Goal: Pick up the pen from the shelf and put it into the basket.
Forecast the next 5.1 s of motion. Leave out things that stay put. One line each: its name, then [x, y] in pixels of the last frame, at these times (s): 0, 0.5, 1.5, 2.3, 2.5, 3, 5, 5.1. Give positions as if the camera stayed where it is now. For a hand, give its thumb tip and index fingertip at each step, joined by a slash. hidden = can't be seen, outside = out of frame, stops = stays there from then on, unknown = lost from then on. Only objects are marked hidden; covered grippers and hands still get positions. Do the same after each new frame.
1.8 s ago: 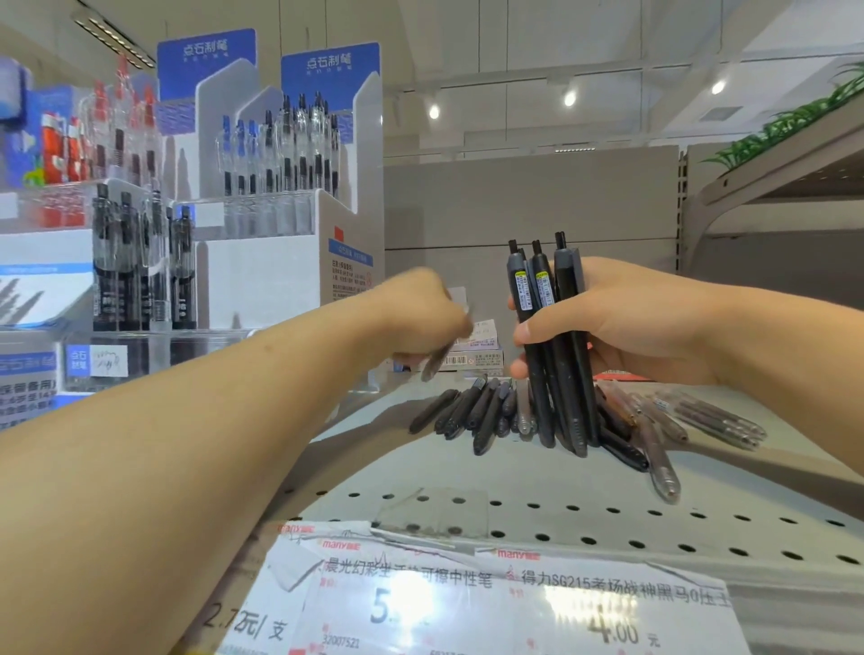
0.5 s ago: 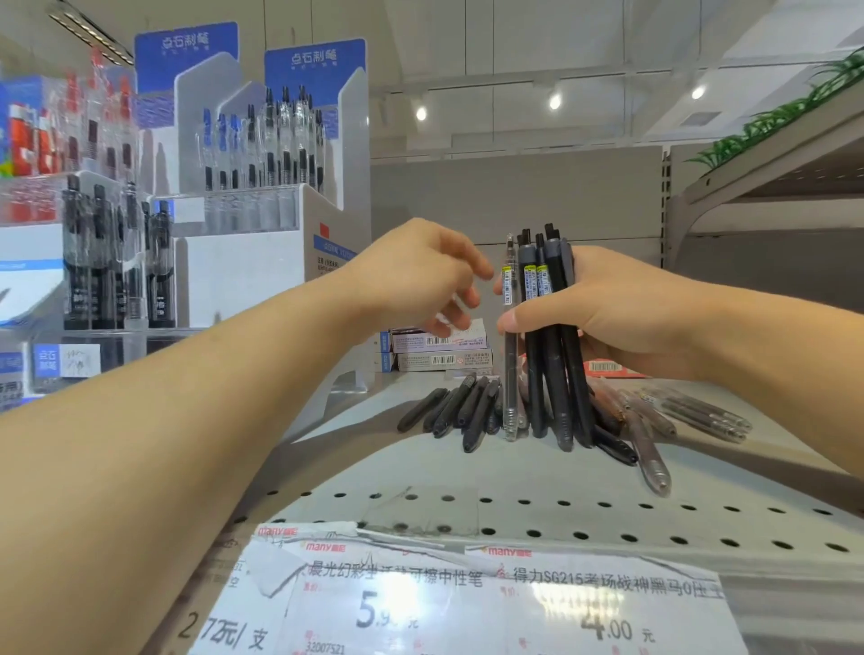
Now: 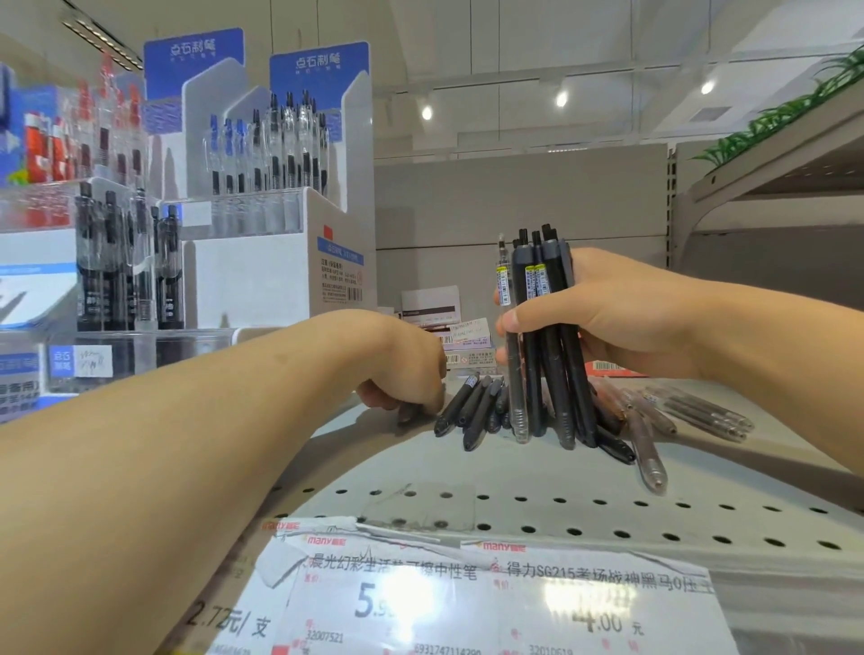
bunch of black and clear pens: [545, 338] [563, 331] [550, 339] [564, 334] [573, 319] [560, 316] outside outside
left hand: [429, 400]/[426, 386] [484, 294]/[469, 247] [527, 355]/[535, 262] [538, 320]/[528, 161] [552, 329]/[544, 153] [554, 325]/[523, 144] unknown
right hand: [498, 325]/[500, 314] [511, 315]/[519, 307] [503, 301]/[496, 284] [499, 291]/[487, 285] [499, 306]/[488, 298] [497, 306]/[512, 294] outside outside

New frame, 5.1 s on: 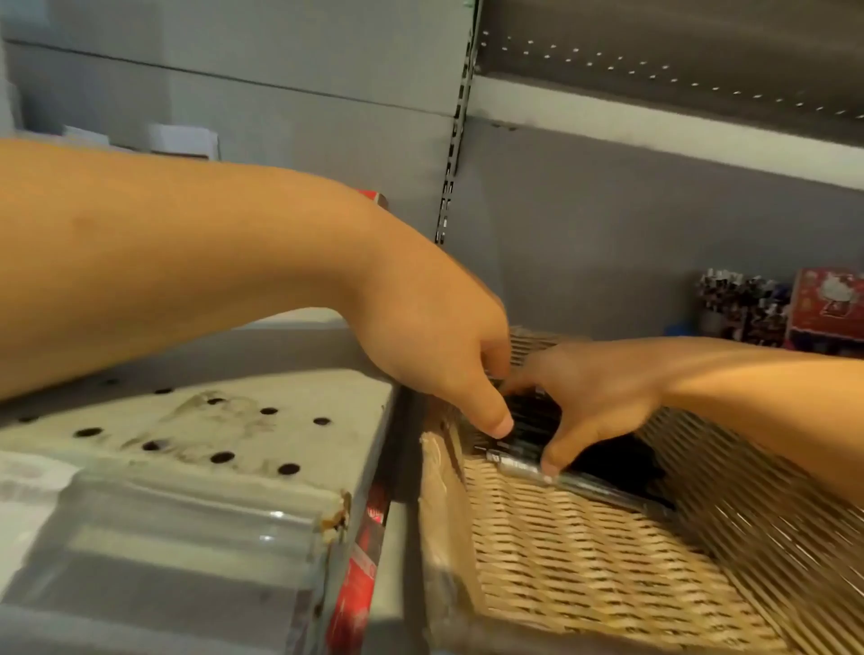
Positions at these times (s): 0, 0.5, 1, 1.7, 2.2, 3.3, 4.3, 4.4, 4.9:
bunch of black and clear pens: [583, 459] [545, 466] hidden hidden hidden hidden hidden hidden hidden
bunch of mostly black pens: hidden hidden hidden outside outside [153, 143] [156, 147] [160, 162] [125, 157]
right hand: [535, 477]/[486, 400] [470, 251]/[458, 201] [128, 203]/[174, 160] [81, 128]/[106, 100] [5, 112]/[21, 113] [133, 125]/[106, 108] [144, 131]/[103, 113] [145, 130]/[108, 116] [122, 113]/[64, 90]

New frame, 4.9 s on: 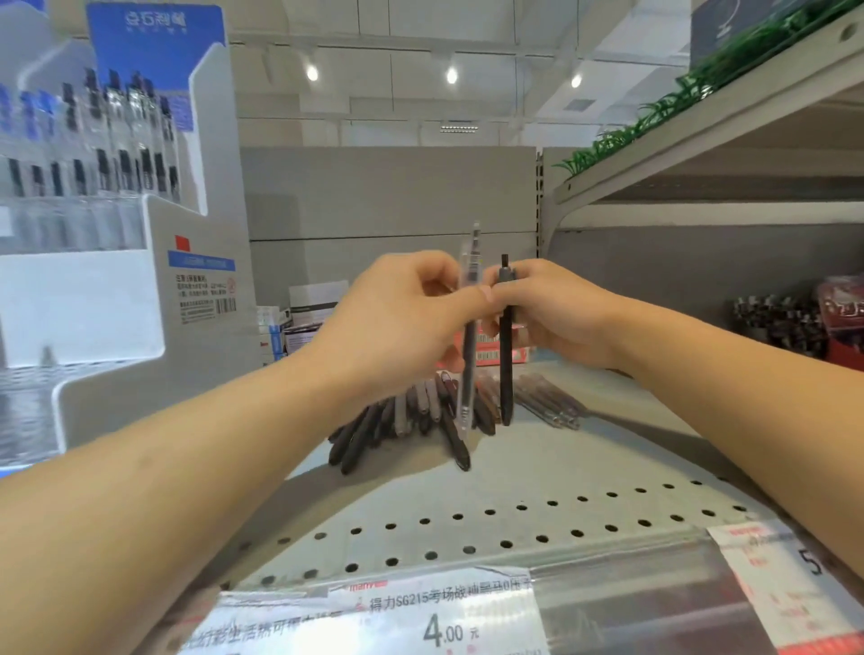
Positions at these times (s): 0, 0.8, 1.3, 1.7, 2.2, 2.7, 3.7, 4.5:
bunch of mostly black pens: [506, 340] [499, 342] [504, 343] [503, 336] [493, 345] stops
left hand: [493, 284]/[475, 313] [486, 429]/[466, 421] [429, 304]/[432, 301] [482, 353]/[441, 347] [378, 373]/[360, 385] [367, 410]/[387, 379] [384, 336]/[379, 316] [408, 314]/[404, 248]
right hand: [477, 310]/[467, 307] [457, 297]/[448, 297] [480, 322]/[469, 306] [456, 291]/[453, 303] [449, 321]/[446, 308] [445, 318]/[449, 322] [451, 313]/[452, 308] [438, 317]/[430, 295]

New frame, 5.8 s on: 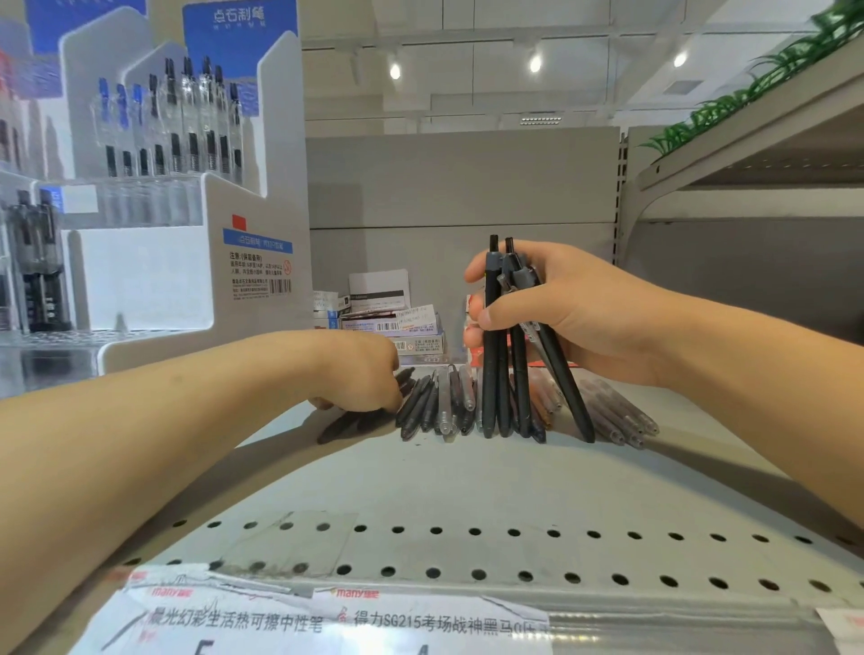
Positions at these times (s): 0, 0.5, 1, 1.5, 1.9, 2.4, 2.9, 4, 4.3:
bunch of mostly black pens: [520, 340] [536, 336] [524, 327] [514, 338] [518, 340] [521, 339] [516, 344] [508, 335] [498, 338]
left hand: [393, 397]/[387, 378] [427, 300]/[424, 293] [465, 306]/[469, 300] [494, 328]/[475, 344] [488, 328]/[479, 287] [422, 347]/[414, 352] [417, 399]/[398, 393] [482, 328]/[491, 344] [506, 348]/[476, 372]
right hand: [473, 330]/[460, 284] [493, 306]/[494, 280] [486, 267]/[482, 261] [465, 277]/[461, 254] [455, 257]/[455, 245] [480, 277]/[478, 225] [465, 317]/[455, 297] [469, 282]/[456, 292] [453, 311]/[453, 303]

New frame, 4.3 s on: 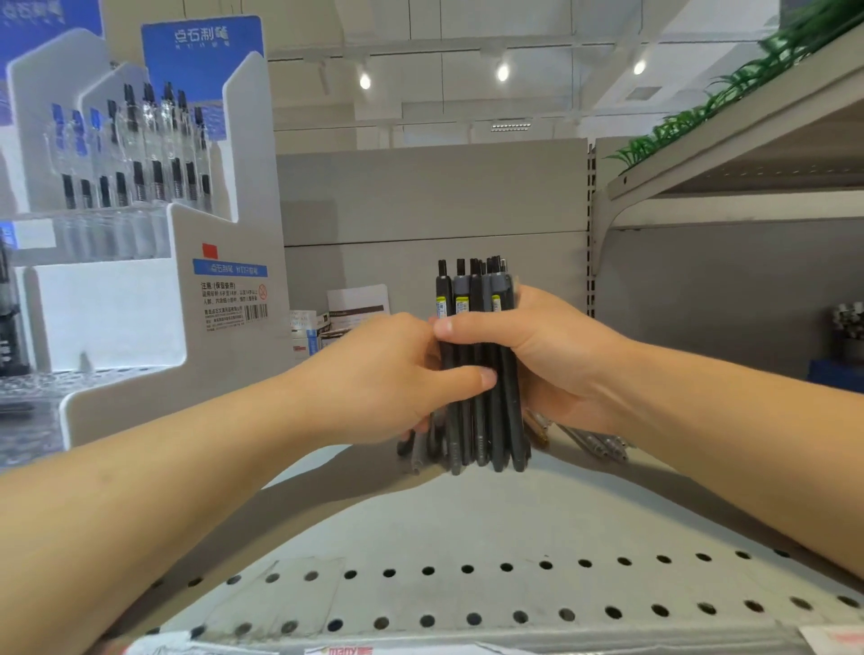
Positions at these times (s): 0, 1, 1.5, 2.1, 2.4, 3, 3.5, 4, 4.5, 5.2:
bunch of mostly black pens: [479, 365] outside outside outside hidden hidden hidden hidden hidden hidden
bunch of black and clear pens: hidden hidden hidden hidden hidden [409, 433] [402, 378] [489, 352] [507, 363] [505, 362]
left hand: [488, 369]/[459, 392] outside/[824, 451] [845, 481]/[785, 481] [770, 300]/[741, 308] [492, 336]/[474, 348] [434, 403]/[441, 385] [419, 353]/[421, 286] [502, 348]/[488, 278] [452, 377]/[462, 376] [407, 420]/[399, 396]
right hand: [433, 334]/[433, 327] outside outside outside/[833, 414] [652, 389]/[607, 354] [428, 365]/[429, 351] [439, 340]/[448, 356] [458, 268]/[462, 302] [474, 305]/[479, 308] [460, 317]/[458, 327]

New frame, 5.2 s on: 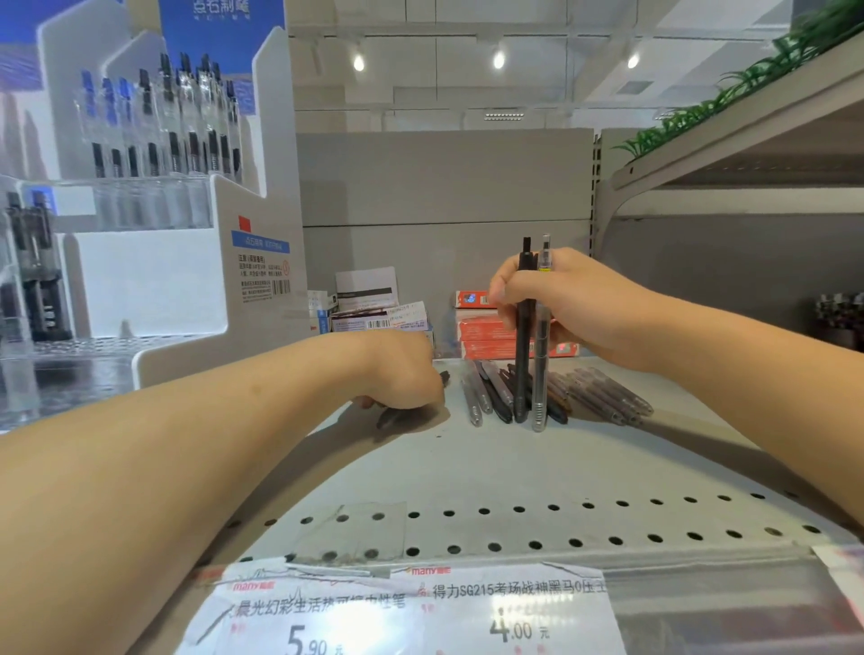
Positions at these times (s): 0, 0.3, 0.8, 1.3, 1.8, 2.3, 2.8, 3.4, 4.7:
left hand: [430, 392]/[418, 372] [469, 325]/[455, 270] [508, 325]/[500, 258] [483, 349]/[487, 323] [432, 385]/[429, 382] [469, 298]/[454, 292] [512, 291]/[499, 307] [467, 319]/[474, 335] [426, 391]/[405, 380]
right hand: [490, 293]/[487, 302] [498, 282]/[507, 298] [493, 290]/[479, 293] [499, 302]/[497, 309] [492, 309]/[503, 310] [490, 308]/[493, 304] [500, 309]/[497, 303] [490, 307]/[500, 290] [496, 317]/[494, 300]

